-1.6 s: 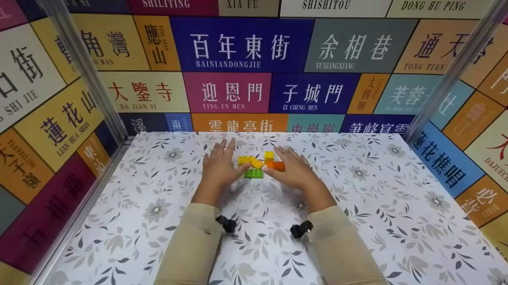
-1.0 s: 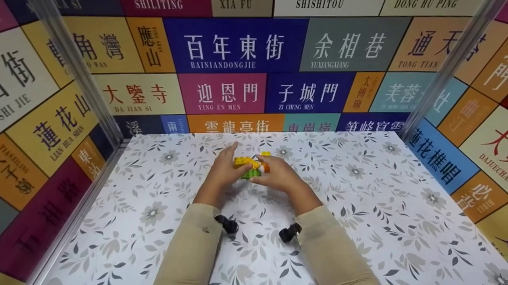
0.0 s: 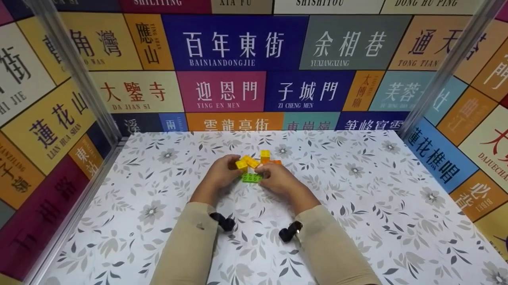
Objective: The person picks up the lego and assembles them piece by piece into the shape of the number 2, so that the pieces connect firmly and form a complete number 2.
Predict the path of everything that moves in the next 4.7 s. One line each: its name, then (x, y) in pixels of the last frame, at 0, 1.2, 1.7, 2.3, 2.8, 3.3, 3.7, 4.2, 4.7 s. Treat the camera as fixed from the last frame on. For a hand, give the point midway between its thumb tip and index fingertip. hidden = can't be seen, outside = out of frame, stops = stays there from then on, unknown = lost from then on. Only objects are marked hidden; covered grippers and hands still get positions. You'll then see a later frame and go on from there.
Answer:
green lego plate: (252, 178) (258, 189) (261, 192) stops
yellow square lego brick: (241, 165) (249, 178) (254, 184) stops
left hand: (247, 160) (254, 173) (259, 178) (261, 180) stops
right hand: (261, 173) (268, 184) stops

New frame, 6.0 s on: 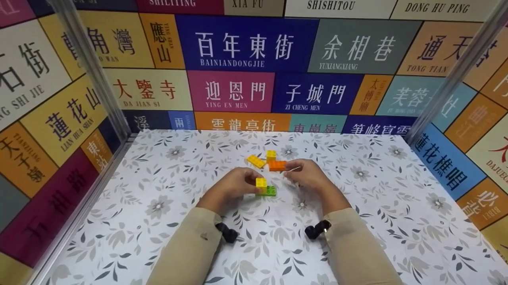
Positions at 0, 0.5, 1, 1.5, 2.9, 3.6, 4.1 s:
orange lego brick: (278, 165) (278, 165) (278, 166) (275, 165) (268, 177) stops
right hand: (289, 167) (287, 159) (287, 162) (285, 161) (278, 173) stops

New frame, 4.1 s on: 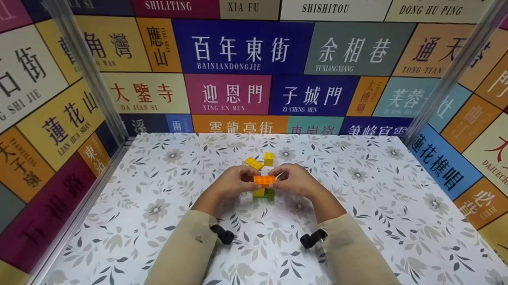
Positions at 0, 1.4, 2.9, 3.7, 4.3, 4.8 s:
right hand: (274, 177) (275, 178) (275, 179) (274, 179) (281, 164) (280, 153)

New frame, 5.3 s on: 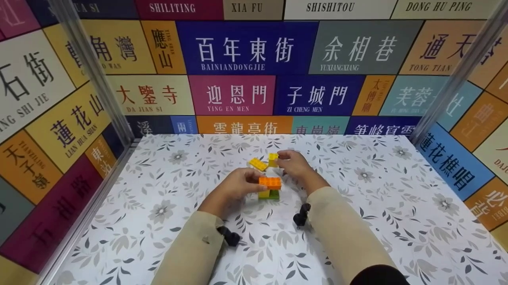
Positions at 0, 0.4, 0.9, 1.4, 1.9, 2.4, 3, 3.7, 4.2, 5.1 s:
yellow square lego brick: (273, 160) (273, 160) (274, 160) (278, 166) (277, 173) stops
right hand: (281, 152) (280, 154) (281, 154) (284, 159) (283, 165) (282, 167) (283, 168) (282, 170) stops

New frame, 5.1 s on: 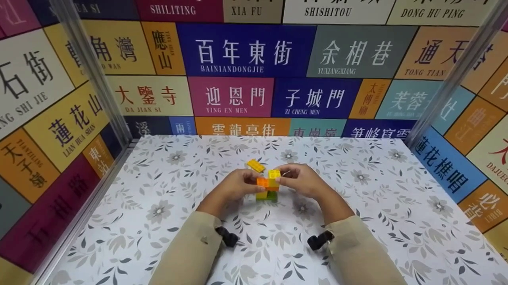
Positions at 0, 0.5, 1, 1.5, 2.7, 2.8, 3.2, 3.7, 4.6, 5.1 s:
left hand: (269, 181) (269, 182) (269, 181) (266, 177) (260, 157) (261, 158) (261, 162) (262, 165) (259, 159) (266, 159)

